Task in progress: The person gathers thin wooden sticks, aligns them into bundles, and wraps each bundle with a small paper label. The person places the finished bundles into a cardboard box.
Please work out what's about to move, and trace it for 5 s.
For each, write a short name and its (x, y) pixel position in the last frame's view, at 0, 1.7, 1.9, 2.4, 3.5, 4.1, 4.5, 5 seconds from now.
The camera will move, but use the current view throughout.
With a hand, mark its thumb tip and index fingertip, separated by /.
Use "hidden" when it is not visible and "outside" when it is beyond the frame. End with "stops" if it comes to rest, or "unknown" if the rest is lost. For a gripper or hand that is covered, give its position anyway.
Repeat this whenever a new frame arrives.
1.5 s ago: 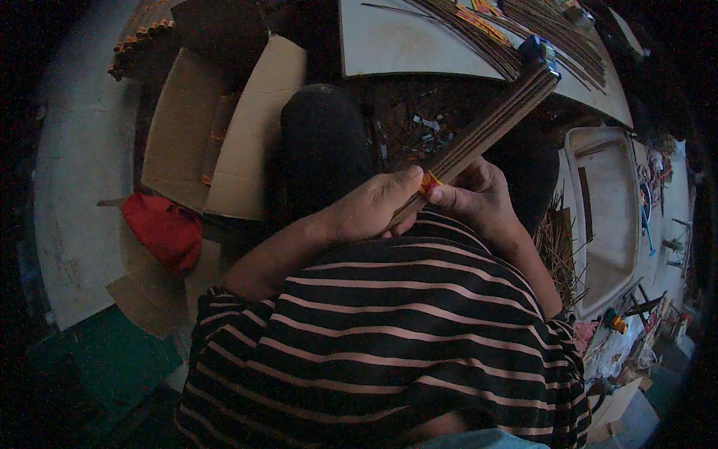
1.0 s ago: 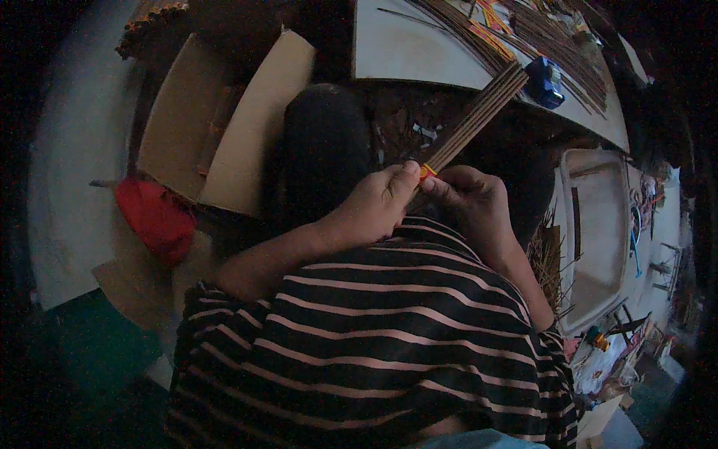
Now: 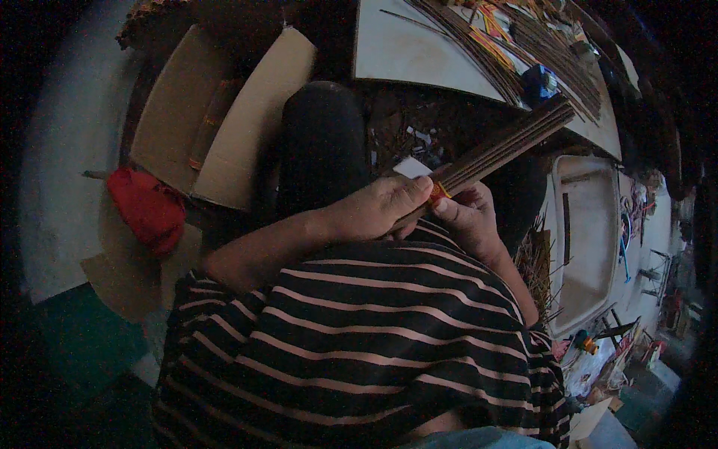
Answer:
bundle of thin wooden sticks: (477, 161) (479, 158) (480, 160) (477, 149) (483, 133) (490, 133) (505, 97) (541, 69)
red and yellow paper label: (436, 192) (429, 179) (430, 180) (441, 177) (442, 160) (452, 162) (485, 114) (557, 60)
left hand: (429, 183)/(412, 225) (427, 190)/(436, 162) (431, 198)/(438, 158) (421, 189)/(434, 152) (438, 181)/(441, 142) (456, 152)/(454, 170) (485, 107)/(484, 126) (559, 56)/(555, 70)
right hand: (438, 202)/(430, 182) (442, 170)/(442, 166) (444, 167)/(443, 165) (451, 150)/(447, 159) (453, 169)/(458, 141) (459, 170)/(468, 140) (517, 113)/(513, 106) (546, 103)/(545, 111)

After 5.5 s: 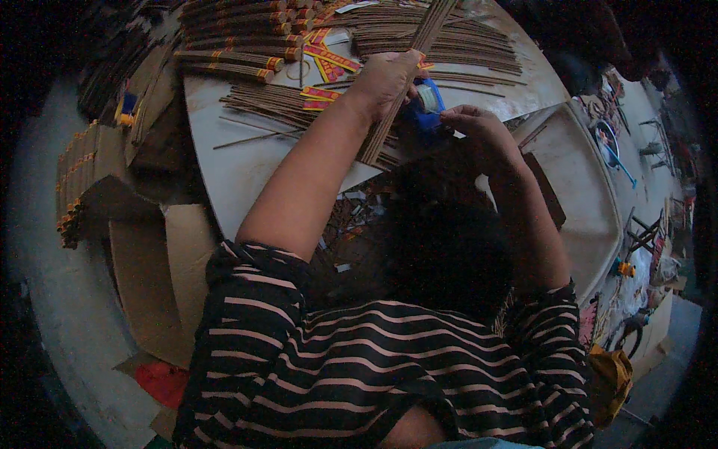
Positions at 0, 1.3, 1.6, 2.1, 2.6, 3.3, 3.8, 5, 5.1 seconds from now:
bundle of thin wooden sticks: (404, 84) (405, 67) (383, 167) (340, 297) (337, 297) (336, 307) (345, 323) (354, 321) (339, 346)
red and yellow paper label: (417, 61) (416, 58) (384, 170) (341, 304) (336, 304) (336, 315) (340, 336) (344, 341) (332, 362)
left hand: (419, 53)/(425, 70) (412, 48)/(420, 71) (374, 160)/(395, 177) (326, 298)/(351, 303) (324, 302)/(351, 300) (323, 329)/(355, 316) (317, 346)/(350, 343) (312, 370)/(348, 359) (305, 367)/(347, 349)
right hand: (445, 115)/(444, 120) (458, 170)/(458, 176) (445, 232)/(446, 230) (359, 326)/(367, 314) (347, 323)/(364, 314) (347, 329)/(363, 306) (347, 343)/(360, 300) (359, 330)/(334, 271) (374, 360)/(339, 275)

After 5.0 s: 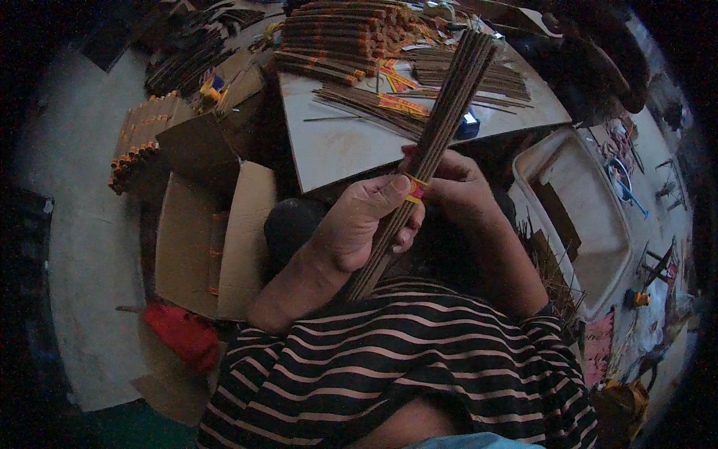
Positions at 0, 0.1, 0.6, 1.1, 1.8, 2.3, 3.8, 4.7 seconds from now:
bundle of thin wooden sticks: (424, 166) (418, 163) (425, 170) (432, 174) (440, 177) (424, 161) (316, 115) (335, 164)
red and yellow paper label: (414, 189) (410, 185) (416, 186) (422, 190) (429, 193) (417, 187) hidden hidden
left hand: (400, 174)/(418, 191) (395, 172)/(418, 186) (408, 182)/(422, 197) (412, 188)/(430, 205) (421, 200)/(435, 205) (391, 172)/(424, 192) (311, 64)/(309, 75) (342, 102)/(350, 82)
right hand: (423, 186)/(408, 159) (438, 184)/(414, 150) (419, 191)/(408, 166) (420, 194)/(415, 169) (414, 193)/(420, 174) (415, 197)/(407, 168) (329, 174)/(343, 155) (330, 219)/(337, 203)

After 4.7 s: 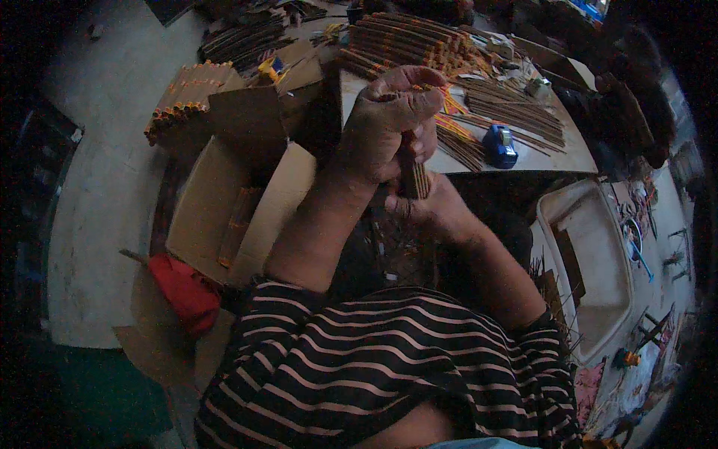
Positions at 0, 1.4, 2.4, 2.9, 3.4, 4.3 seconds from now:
bundle of thin wooden sticks: (409, 152) (376, 94) (375, 124) (375, 128) (367, 121) (402, 90)
left hand: (439, 99)/(443, 87) (403, 71)/(398, 88) (397, 132)/(394, 109) (361, 105)/(371, 94) (384, 98)/(383, 112) (432, 67)/(427, 66)
right hand: (387, 201)/(393, 191) (374, 138)/(379, 96) (385, 163)/(393, 149) (390, 169)/(395, 153) (372, 159)/(374, 117) (383, 116)/(386, 95)

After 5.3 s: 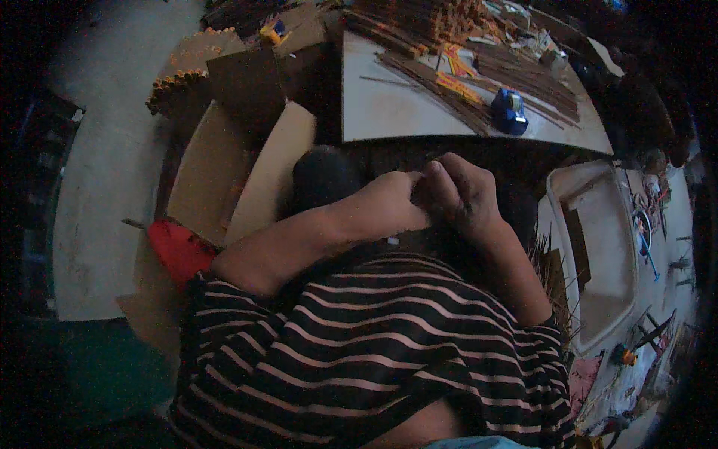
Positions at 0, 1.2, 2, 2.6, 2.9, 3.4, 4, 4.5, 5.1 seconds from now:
bundle of thin wooden sticks: (422, 196) (402, 185) (395, 173) (395, 178) (398, 180) (400, 192) (398, 201) (398, 200) (392, 209)
red and yellow paper label: hidden (437, 71) (449, 81) (457, 85) (456, 65) (458, 68) (459, 109) (434, 141) (393, 185)
left hand: (435, 209)/(432, 198) (405, 179)/(408, 207) (394, 164)/(398, 188) (395, 169)/(397, 196) (397, 173)/(398, 197) (399, 187)/(401, 208) (398, 198)/(401, 220) (398, 193)/(397, 219) (397, 199)/(408, 207)
right hand: (435, 166)/(436, 173) (412, 184)/(408, 176) (459, 86)/(467, 89) (463, 83)/(467, 83) (461, 65)/(460, 70) (467, 79)/(460, 78) (466, 101)/(466, 114) (444, 153)/(444, 155) (411, 201)/(417, 205)

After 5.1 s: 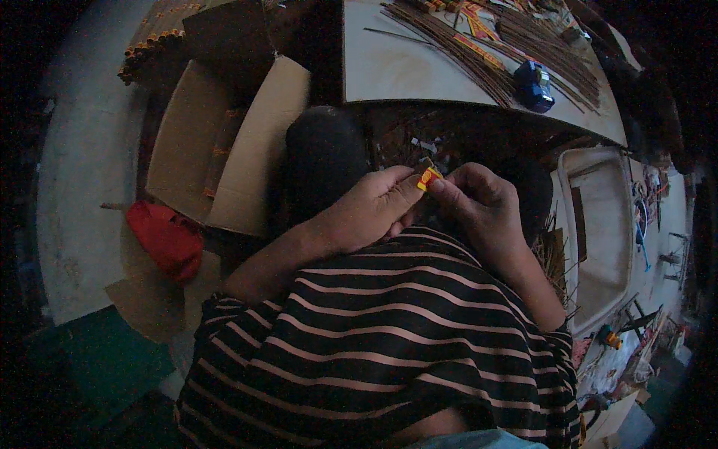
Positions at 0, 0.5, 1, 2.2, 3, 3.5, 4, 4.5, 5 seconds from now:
bundle of thin wooden sticks: (411, 193) (406, 200) (414, 192) (443, 200) (453, 226) (451, 230) (441, 237) (440, 236) (438, 194)
red and yellow paper label: (429, 178) (426, 175) (435, 170) (462, 190) (470, 213) (468, 219) (467, 230) (475, 228) (481, 187)
left hand: (419, 183)/(427, 190) (414, 174)/(426, 190) (420, 170)/(426, 197) (449, 195)/(448, 169) (468, 222)/(447, 173) (458, 225)/(452, 184) (450, 206)/(464, 197) (460, 203)/(475, 214) (453, 178)/(444, 159)
right hand: (437, 188)/(440, 190) (434, 183)/(438, 189) (434, 185)/(445, 191) (461, 200)/(452, 193) (478, 237)/(464, 217) (478, 222)/(471, 213) (488, 238)/(479, 220) (487, 238)/(477, 219) (462, 200)/(471, 192)

